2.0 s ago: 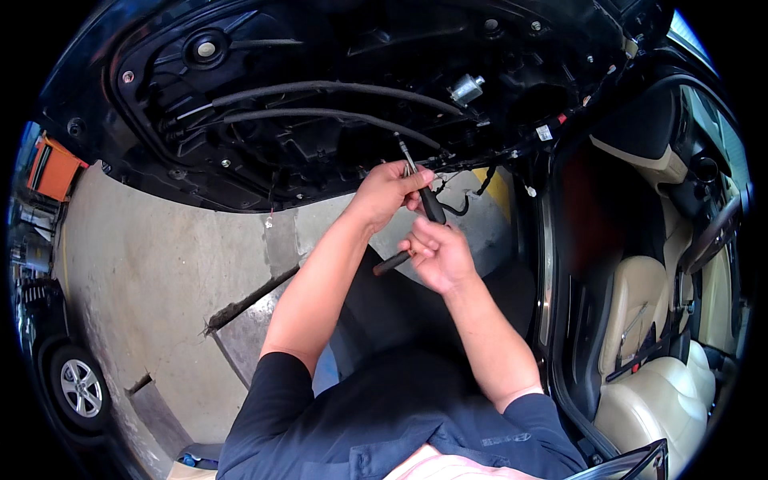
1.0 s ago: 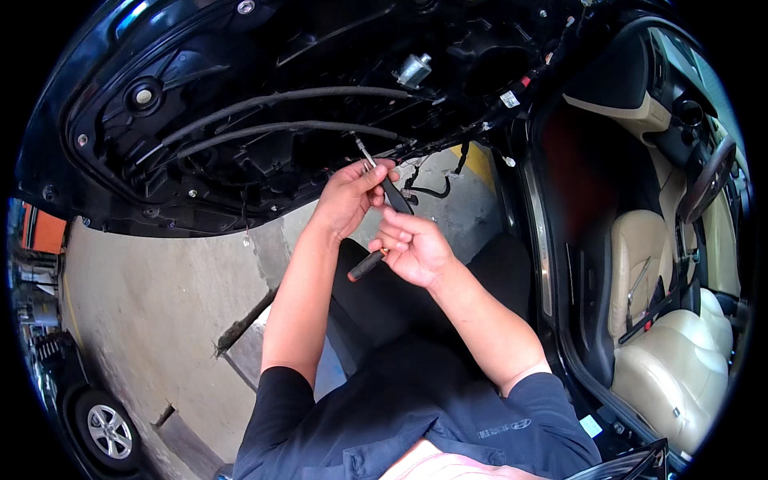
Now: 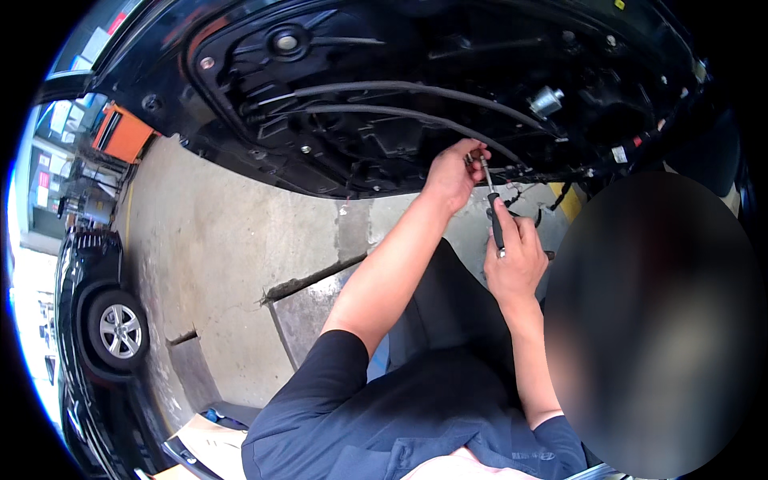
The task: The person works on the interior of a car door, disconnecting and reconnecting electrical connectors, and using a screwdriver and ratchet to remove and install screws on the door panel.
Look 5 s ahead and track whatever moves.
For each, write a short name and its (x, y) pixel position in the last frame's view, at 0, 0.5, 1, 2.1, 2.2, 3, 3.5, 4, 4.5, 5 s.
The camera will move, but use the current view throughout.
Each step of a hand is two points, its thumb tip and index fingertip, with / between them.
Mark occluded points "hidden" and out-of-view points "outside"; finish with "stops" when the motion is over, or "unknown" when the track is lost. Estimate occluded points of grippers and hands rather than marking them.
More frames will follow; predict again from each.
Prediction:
black-handled screwdriver with side handle: (496, 216) (592, 307) (605, 353) (679, 333) (679, 326) (681, 335) stops
grey sheathed door cable: (402, 112) (402, 112) (402, 112) (402, 112) (402, 112) (402, 112) (402, 112) (406, 91) (405, 92) (414, 104)
small metal screws: (472, 157) (575, 206) (623, 237) hidden hidden hidden hidden hidden hidden hidden
left hand: (472, 142)/(478, 144) (499, 225)/(502, 228) (624, 241)/(619, 238) (416, 222)/(409, 215) (406, 217)/(397, 211) (359, 125)/(304, 129) (345, 121)/(316, 121) (351, 111)/(307, 108) (335, 118)/(313, 111) (330, 119)/(319, 114)
right hand: (497, 238)/(496, 202) (582, 311)/(600, 293) (600, 354)/(612, 346) (678, 323)/(685, 318) (676, 315)/(683, 309) (398, 176)/(377, 140) (398, 162)/(379, 147) stops

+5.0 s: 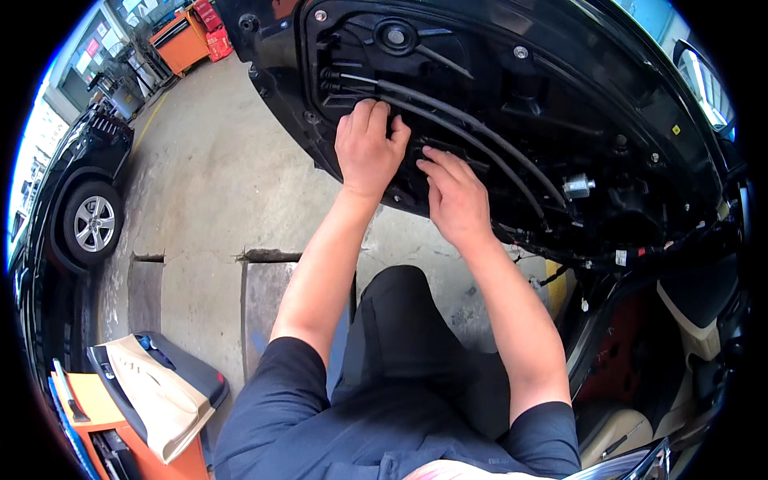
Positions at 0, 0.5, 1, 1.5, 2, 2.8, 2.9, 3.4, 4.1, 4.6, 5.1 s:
grey sheathed door cable: (474, 124) (474, 124) (474, 124) (474, 124) (474, 124) (438, 151) (426, 159) (420, 159) (413, 148) (414, 156) (408, 158)
grey sheathed door cable: (472, 140) (472, 131) (490, 119) (474, 125) (461, 137) hidden hidden hidden (407, 151) (412, 160) (403, 162)
left hand: (394, 118)/(387, 109) (395, 124)/(381, 109) (386, 118)/(383, 108) (378, 128)/(376, 119) (369, 138)/(382, 126) (508, 210)/(495, 203) (494, 209)/(487, 198) (502, 189)/(485, 176) (495, 193)/(493, 192) (495, 193)/(494, 194) (490, 197)/(489, 199)
right hand: (438, 180)/(425, 162) (432, 176)/(427, 157) (399, 120)/(398, 98) (395, 137)/(396, 122) (418, 198)/(412, 170) (578, 218)/(587, 204) (567, 205)/(577, 195) (567, 169)/(566, 189) stops

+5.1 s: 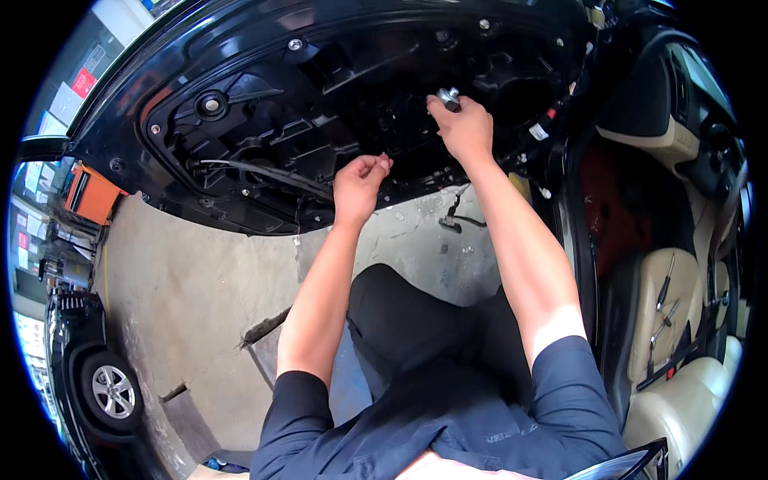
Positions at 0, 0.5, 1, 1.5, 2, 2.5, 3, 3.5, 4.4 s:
silver and black window motor: (443, 102) (477, 157) (586, 244) (606, 189) (607, 176) stops
black wiring harness with red tape and white label: (538, 132) (538, 132) (538, 132) (538, 132) (538, 132) (538, 132) (585, 153) (571, 150) (538, 130)
grey sheathed door cable: (294, 176) (306, 171) (323, 185) (337, 182) (335, 188) (389, 169) (377, 109) stops
grey sheathed door cable: (292, 182) hidden hidden hidden hidden (369, 179) (369, 141) stops
left hand: (384, 160)/(386, 161) (395, 169)/(394, 177) (385, 184)/(384, 175) (385, 199)/(382, 200) (381, 207)/(378, 209) (411, 192)/(418, 174) (461, 249)/(476, 221) (414, 218)/(429, 191) (434, 227)/(437, 210)
right hand: (431, 95)/(446, 109) (500, 139)/(494, 145) (603, 247)/(603, 241) (614, 187)/(618, 191) (593, 190)/(600, 185) (516, 168)/(519, 148) (567, 175)/(560, 170) (547, 176)/(545, 166) (664, 331)/(662, 333)

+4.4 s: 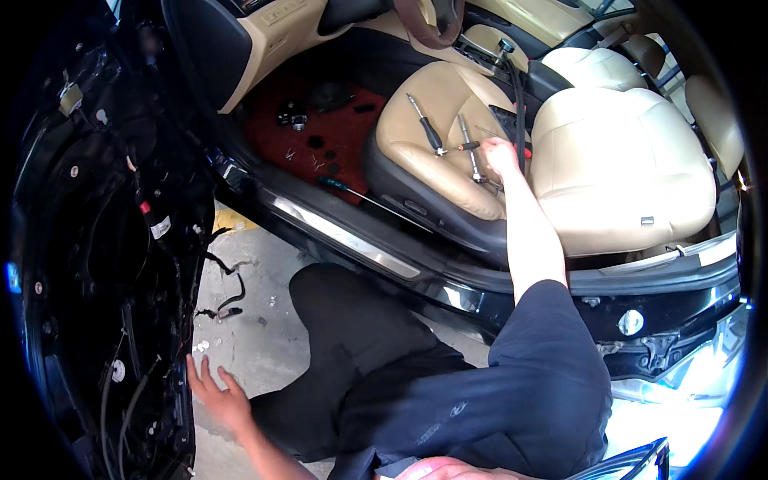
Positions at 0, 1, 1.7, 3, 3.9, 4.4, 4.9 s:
ratchet wrench with long extension: (474, 156) (304, 263) (233, 202) (230, 203) (227, 187) (230, 196) (232, 194)
left hand: (217, 371)/(203, 359) (250, 283)/(272, 263) (193, 183)/(207, 181) (186, 182)/(195, 186) (171, 187)/(180, 182) (168, 186)/(176, 184) (173, 186)/(183, 186)
right hand: (479, 145)/(480, 146) (310, 275)/(277, 220) (225, 216)/(229, 217) (235, 210)/(230, 203) (228, 201)/(224, 193) (228, 191)/(221, 184) (230, 200)/(228, 192)

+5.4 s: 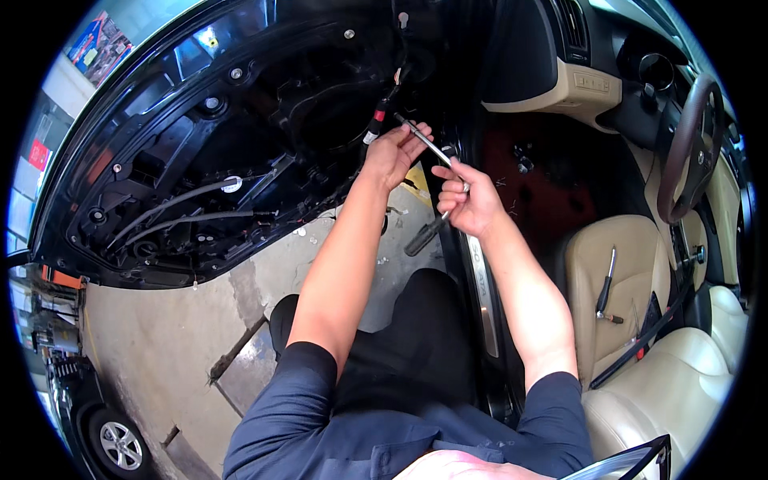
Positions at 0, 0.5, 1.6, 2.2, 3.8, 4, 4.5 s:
ratchet wrench with long extension: (450, 164) (460, 183) (410, 87) (432, 87) (447, 80) (423, 80) (450, 75)
left hand: (402, 123)/(411, 125) (396, 115)/(402, 119) (370, 133)/(387, 140) (399, 44)/(414, 62) (372, 33)/(388, 44) (379, 35)/(391, 45) (372, 36)/(387, 36)
right hand: (446, 166)/(441, 172) (456, 181)/(463, 172) (422, 105)/(404, 75) (411, 89)/(430, 41) (417, 80)/(423, 76) (401, 86)/(409, 52) (442, 55)/(422, 77)

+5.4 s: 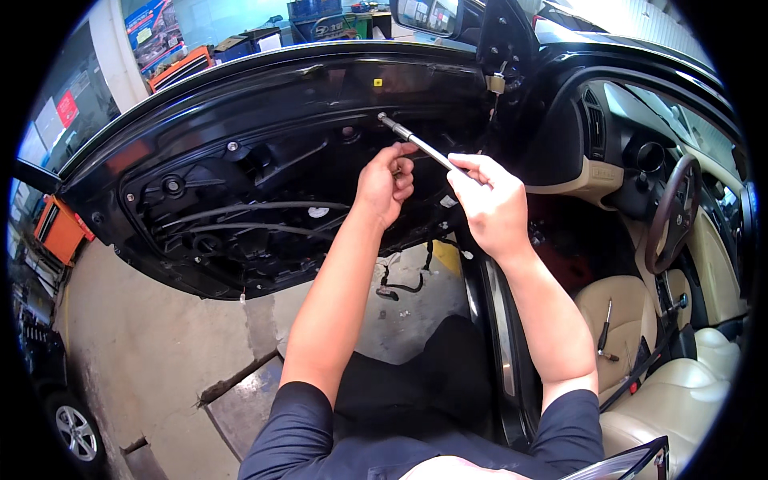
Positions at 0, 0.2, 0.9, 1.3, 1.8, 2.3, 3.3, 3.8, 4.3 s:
ratchet wrench with long extension: (451, 166) (441, 163) (429, 195) (412, 214) (407, 211) (416, 215) (413, 202) (420, 198) (420, 204)
left hand: (398, 146)/(414, 150) (381, 132)/(398, 136) (387, 144)/(402, 151) (395, 162)/(393, 178) (378, 146)/(384, 159) (394, 144)/(390, 156) (394, 151)/(393, 162) (390, 151)/(397, 161) (373, 149)/(387, 150)
right hand: (455, 176)/(454, 160) (445, 176)/(445, 161) (439, 194)/(423, 188) (408, 231)/(417, 190) (424, 197)/(395, 205) (416, 198)/(416, 210) (434, 204)/(407, 216) (428, 202)/(428, 200) (418, 209)/(425, 193)

